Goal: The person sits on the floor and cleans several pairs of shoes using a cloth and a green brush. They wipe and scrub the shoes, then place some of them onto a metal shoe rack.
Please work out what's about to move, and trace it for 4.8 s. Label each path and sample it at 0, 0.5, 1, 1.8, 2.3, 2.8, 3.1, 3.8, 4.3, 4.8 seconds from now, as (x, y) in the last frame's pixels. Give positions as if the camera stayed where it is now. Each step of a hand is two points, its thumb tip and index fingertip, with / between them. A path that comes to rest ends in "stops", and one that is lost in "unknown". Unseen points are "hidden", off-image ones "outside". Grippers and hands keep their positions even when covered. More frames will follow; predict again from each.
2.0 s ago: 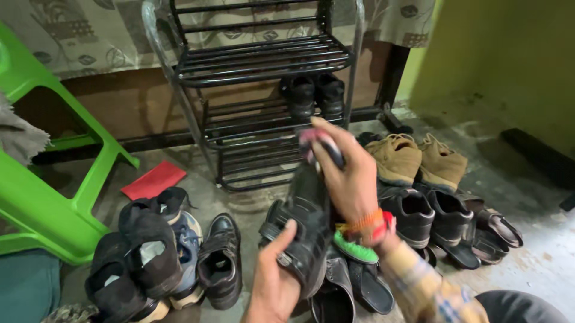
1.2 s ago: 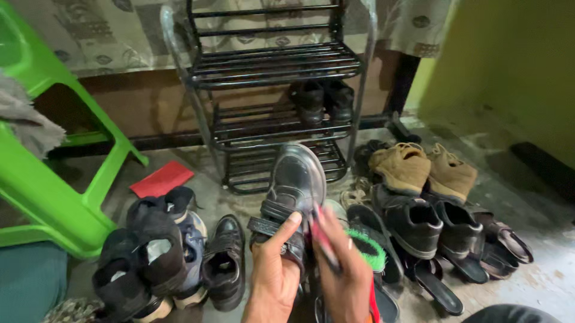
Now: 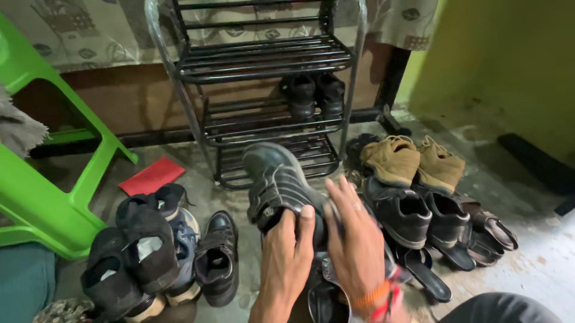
black velcro-strap shoe: (281, 190) (293, 221) (287, 201) (272, 221) (275, 203) (277, 197) (272, 185) (269, 97) (270, 106) (269, 102)
red and navy striped cloth: (331, 218) (346, 235) (314, 236) (307, 195) (304, 205) (319, 217) (317, 230) hidden hidden hidden
left hand: (310, 214)/(308, 225) (268, 207)/(297, 214) (249, 194)/(276, 190) (269, 214)/(280, 207) (259, 209)/(273, 205) (254, 204)/(266, 200) (258, 176)/(268, 175) (271, 138)/(278, 118) (269, 138)/(256, 127) (269, 140)/(260, 124)
right hand: (328, 210)/(332, 182) (313, 283)/(302, 253) (322, 262)/(308, 232) (296, 229)/(277, 198) (309, 240)/(293, 210) (319, 253)/(303, 218) (339, 252)/(318, 225) (283, 137)/(277, 106) (270, 128)/(281, 105) (272, 118)/(282, 98)

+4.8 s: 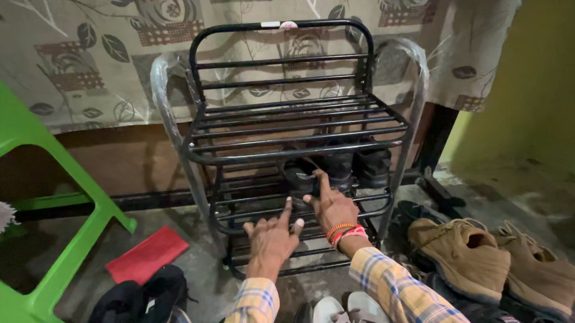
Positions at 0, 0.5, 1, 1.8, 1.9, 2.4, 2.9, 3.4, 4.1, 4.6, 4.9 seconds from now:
black velcro-strap shoe: (301, 177) (298, 174) (296, 169) (301, 176) (300, 175) (303, 173) (306, 172) (307, 170) (312, 188) stops
left hand: (300, 224)/(288, 200) (302, 225)/(284, 198) (303, 224)/(287, 196) (306, 228)/(283, 192) (306, 229)/(285, 191) (308, 227)/(288, 192) (307, 227)/(292, 193) (308, 226)/(296, 193) (324, 317)/(316, 273) outside outside
right hand: (305, 197)/(318, 172) (312, 203)/(319, 177) (299, 192)/(316, 169) (321, 195)/(325, 168) (322, 196)/(325, 168) (292, 196)/(328, 163) (301, 192)/(331, 184) (308, 195)/(329, 188) (343, 311)/(343, 284) outside outside

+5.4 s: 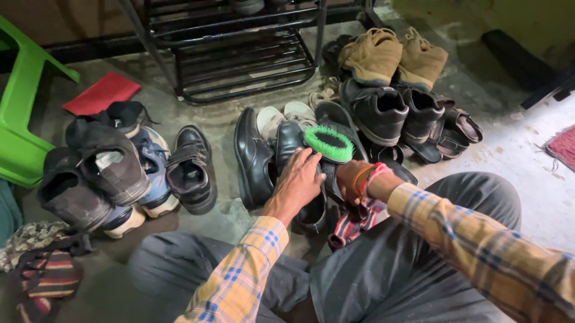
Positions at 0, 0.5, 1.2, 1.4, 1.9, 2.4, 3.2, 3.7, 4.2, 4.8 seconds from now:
black velcro-strap shoe: (191, 169) (191, 169) (191, 169) (192, 161) (194, 131) (245, 122) (257, 159) (258, 162) (266, 165) (266, 156)
red and navy striped cloth: (356, 220) (321, 162) (225, 138) (228, 149) (211, 173) (193, 197) stops
green scrub brush: (328, 144) (328, 144) (328, 144) (328, 144) (328, 144) (328, 144) (328, 144) (328, 144) (328, 144) (318, 150)
left hand: (323, 177)/(318, 153) (310, 131)/(304, 132) (238, 150)/(231, 145) (209, 192)/(195, 172) (192, 159)/(186, 135) (229, 154)/(236, 139) (256, 152)/(259, 151) (232, 142)/(241, 153) (254, 143)/(258, 150) (279, 147)/(264, 143)
right hand: (357, 204)/(348, 197) (304, 49)/(301, 43) (239, 125)/(240, 122) (247, 140)/(252, 138) (214, 203)/(218, 179) (264, 178)/(265, 167) (258, 133)/(252, 125) (256, 137)/(256, 135) (262, 137)/(257, 127) (322, 142)/(316, 133)

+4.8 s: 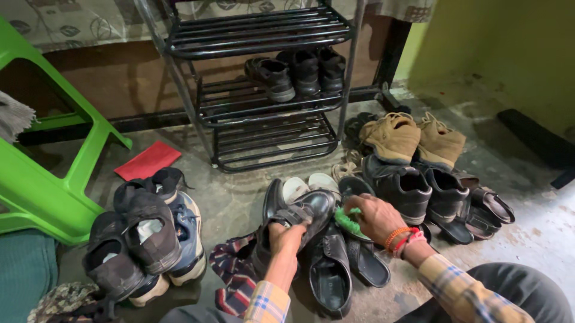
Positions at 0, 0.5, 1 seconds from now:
green scrub brush: (350, 223) (352, 220) (356, 199)
left hand: (311, 219)/(296, 214) (312, 229)/(298, 217) (306, 232)/(287, 213)
right hand: (354, 216)/(348, 207) (357, 242)/(362, 205) (353, 221)/(371, 203)

